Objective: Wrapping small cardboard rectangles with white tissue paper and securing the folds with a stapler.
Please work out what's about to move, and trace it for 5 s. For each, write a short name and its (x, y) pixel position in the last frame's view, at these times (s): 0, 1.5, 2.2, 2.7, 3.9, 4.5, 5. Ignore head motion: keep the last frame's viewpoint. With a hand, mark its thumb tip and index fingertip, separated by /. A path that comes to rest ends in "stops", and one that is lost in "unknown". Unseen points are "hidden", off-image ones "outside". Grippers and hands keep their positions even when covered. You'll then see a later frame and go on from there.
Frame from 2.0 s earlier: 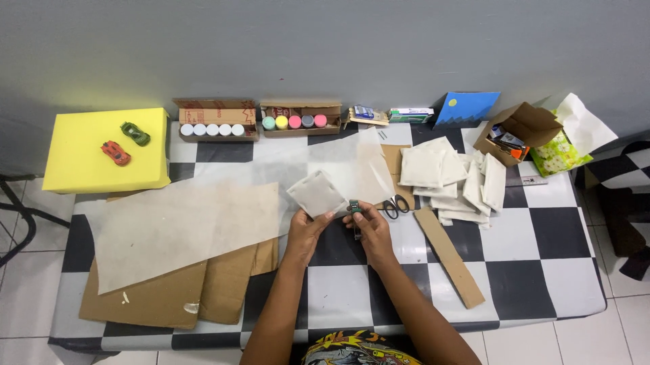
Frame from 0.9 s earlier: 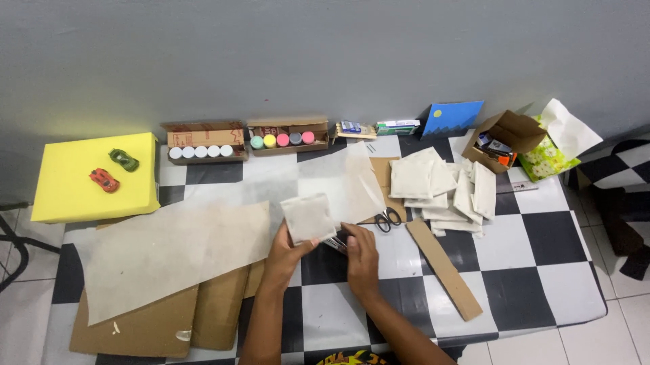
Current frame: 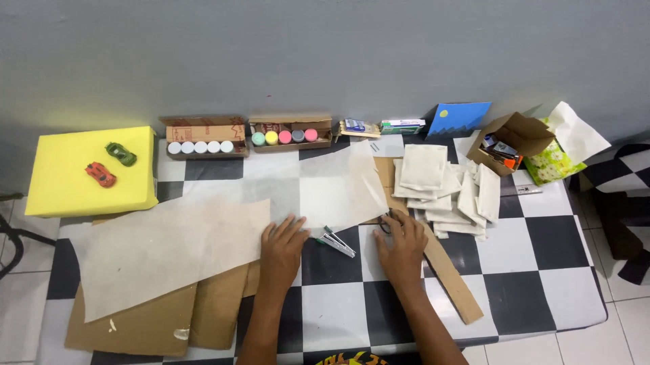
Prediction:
black-handled scissors: (385, 220) (383, 226) (385, 234) (380, 232) (369, 265) (365, 257) (387, 230)
large white tissue paper sheet: (219, 231) (194, 231) (181, 233) stops
brown cardboard piece with printed marks: (388, 182) (388, 182) (356, 180) (251, 208) (282, 217) (299, 216) (328, 210)
left hand: (305, 238)/(311, 232) (370, 206)/(360, 181) (330, 195)/(327, 180) (222, 219)/(217, 210) (268, 208)/(265, 203) (299, 207)/(290, 210) (305, 229)/(309, 234)
right hand: (376, 232)/(383, 219) (380, 249)/(382, 234) (384, 249)/(389, 233) (380, 253)/(384, 231) (370, 293)/(363, 267) (357, 276)/(353, 252) (380, 252)/(380, 228)

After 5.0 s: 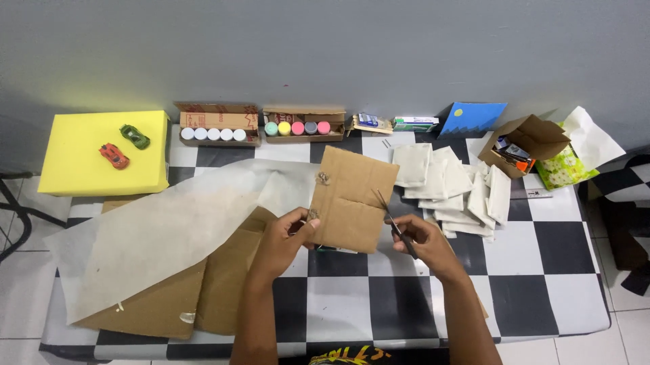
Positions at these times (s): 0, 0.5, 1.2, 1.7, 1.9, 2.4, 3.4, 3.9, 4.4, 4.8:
black-handled scissors: (396, 227) (387, 244) (383, 250) (380, 251) (378, 250) (362, 231) (368, 242) (367, 242) (366, 246) (362, 245)
brown cardboard piece with printed marks: (351, 200) (344, 207) (344, 210) (345, 212) (349, 213) (336, 198) (342, 208) (352, 218) (353, 225) (351, 227)
left hand: (316, 221)/(320, 226) (311, 207)/(310, 212) (313, 207)/(312, 210) (315, 210)/(313, 213) (320, 211)/(319, 212) (319, 193)/(312, 196) (327, 206)/(318, 180) (337, 218)/(329, 193) (331, 222)/(318, 223) (327, 223)/(314, 226)
right hand: (389, 248)/(389, 224) (388, 271)/(378, 245) (388, 279)/(373, 255) (384, 279)/(368, 252) (388, 279)/(369, 256) (364, 259)/(362, 234) (363, 263)/(375, 263) (354, 262)/(358, 236) (352, 264)/(361, 223) (349, 264)/(354, 245)

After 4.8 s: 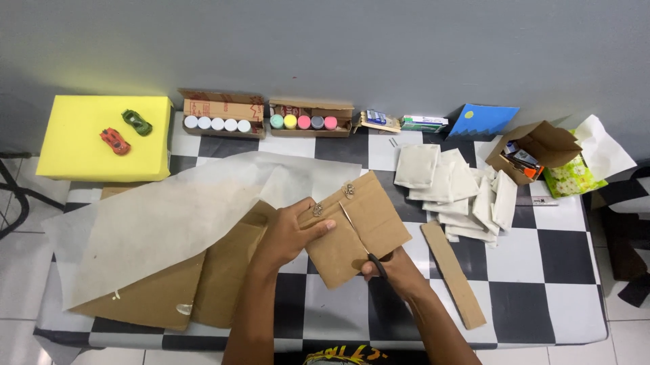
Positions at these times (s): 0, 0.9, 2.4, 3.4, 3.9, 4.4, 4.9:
black-handled scissors: (365, 246) (366, 244) (397, 209) (373, 232) (361, 235) stops
brown cardboard piece with printed marks: (354, 228) (360, 228) (360, 183) (342, 144) (353, 153) stops
left hand: (330, 223)/(317, 225) (339, 219)/(323, 233) (333, 193)/(334, 212) (333, 192)/(325, 188) (341, 196)/(335, 191) stops
right hand: (351, 266)/(356, 246) (347, 270)/(360, 258) (361, 226)/(371, 220) (360, 260)/(368, 251) (346, 253)/(353, 247) (344, 255)/(353, 251) (344, 255)/(353, 255)

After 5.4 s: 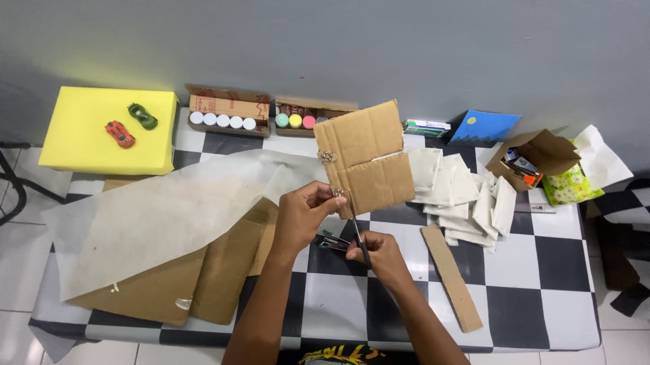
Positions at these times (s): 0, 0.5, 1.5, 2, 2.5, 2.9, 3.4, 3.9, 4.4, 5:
black-handled scissors: (359, 233) (359, 233) (355, 223) stops
brown cardboard piece with printed marks: (364, 158) (364, 161) (358, 159) (358, 170) (360, 172) (359, 176) (364, 178) (362, 180) (364, 183) (371, 184)
left hand: (345, 199)/(341, 196) (346, 204)/(342, 200) (336, 191)/(336, 199) (339, 195)/(337, 208) (336, 187)/(337, 196) (334, 188)/(334, 198) (340, 192)/(339, 201) (337, 193)/(337, 201) (338, 195)/(338, 207) (345, 198)/(345, 207)
right hand: (341, 251)/(351, 252) (340, 247)/(354, 252) (338, 239)/(356, 246) (337, 238)/(356, 247) (338, 235)/(353, 245) (336, 237)/(351, 247) (335, 237)/(350, 245) (336, 235)/(350, 238) (331, 231)/(338, 210) (339, 232)/(344, 234)

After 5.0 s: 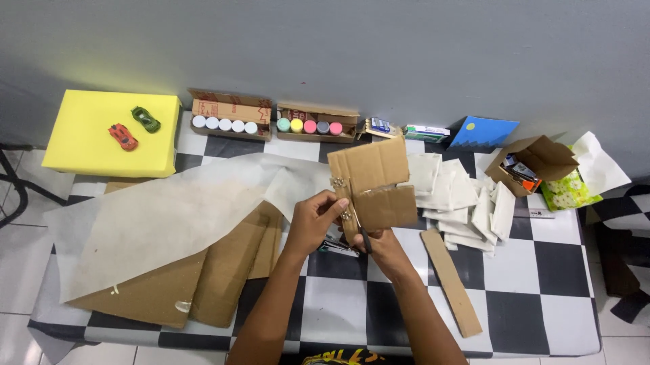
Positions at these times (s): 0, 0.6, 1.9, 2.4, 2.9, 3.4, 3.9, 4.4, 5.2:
black-handled scissors: (359, 223) (355, 215) (352, 219) (352, 217) (348, 219) (351, 223) (354, 223) (347, 215) (368, 214)
brown cardboard piece with printed marks: (372, 187) (367, 185) (348, 190) (349, 192) (344, 203) (345, 207) (346, 216) (339, 240) (323, 228)
left hand: (346, 200)/(347, 209) (342, 198)/(342, 208) (343, 196)/(338, 205) (344, 199)/(340, 208) (332, 188)/(335, 203) (336, 192)/(335, 211) (338, 201)/(337, 218) (335, 210)/(334, 225) (318, 201)/(325, 208)
right hand: (340, 234)/(345, 236) (342, 232)/(351, 228) (341, 236)/(350, 243) (344, 233)/(355, 241) (335, 236)/(348, 246) (334, 236)/(347, 246) (339, 235)/(355, 246) (335, 231)/(349, 245) (343, 237)/(355, 216)

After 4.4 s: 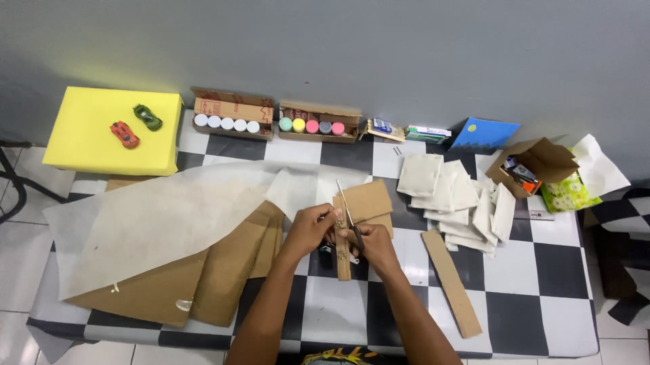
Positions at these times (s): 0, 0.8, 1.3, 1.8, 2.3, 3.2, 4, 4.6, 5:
black-handled scissors: (349, 217) (371, 215) (353, 209) (363, 211) (385, 210) (388, 214) (390, 211) (390, 212) (399, 209)
brown cardboard piece with printed marks: (342, 241) (326, 229) (345, 216) (347, 218) (317, 225) (443, 262) (445, 267) stops
small brown cardboard rectangle: (367, 201) (367, 201) (367, 201) (367, 201) (367, 201) (364, 203) (335, 198) stops
left hand: (339, 211)/(337, 226) (321, 202)/(329, 209) (374, 243)/(361, 217) (366, 240)/(354, 218) (311, 193)/(328, 206) (360, 227)/(353, 189) (318, 206)/(314, 193) (325, 214)/(321, 213) (319, 211)/(316, 228)
right hand: (337, 232)/(351, 246) (346, 238)/(358, 218) (348, 234)/(349, 241) (353, 232)/(359, 210) (387, 228)/(392, 218) (431, 281)/(450, 260) (382, 232)/(390, 219) (359, 244)/(378, 218) (367, 235)/(386, 215)

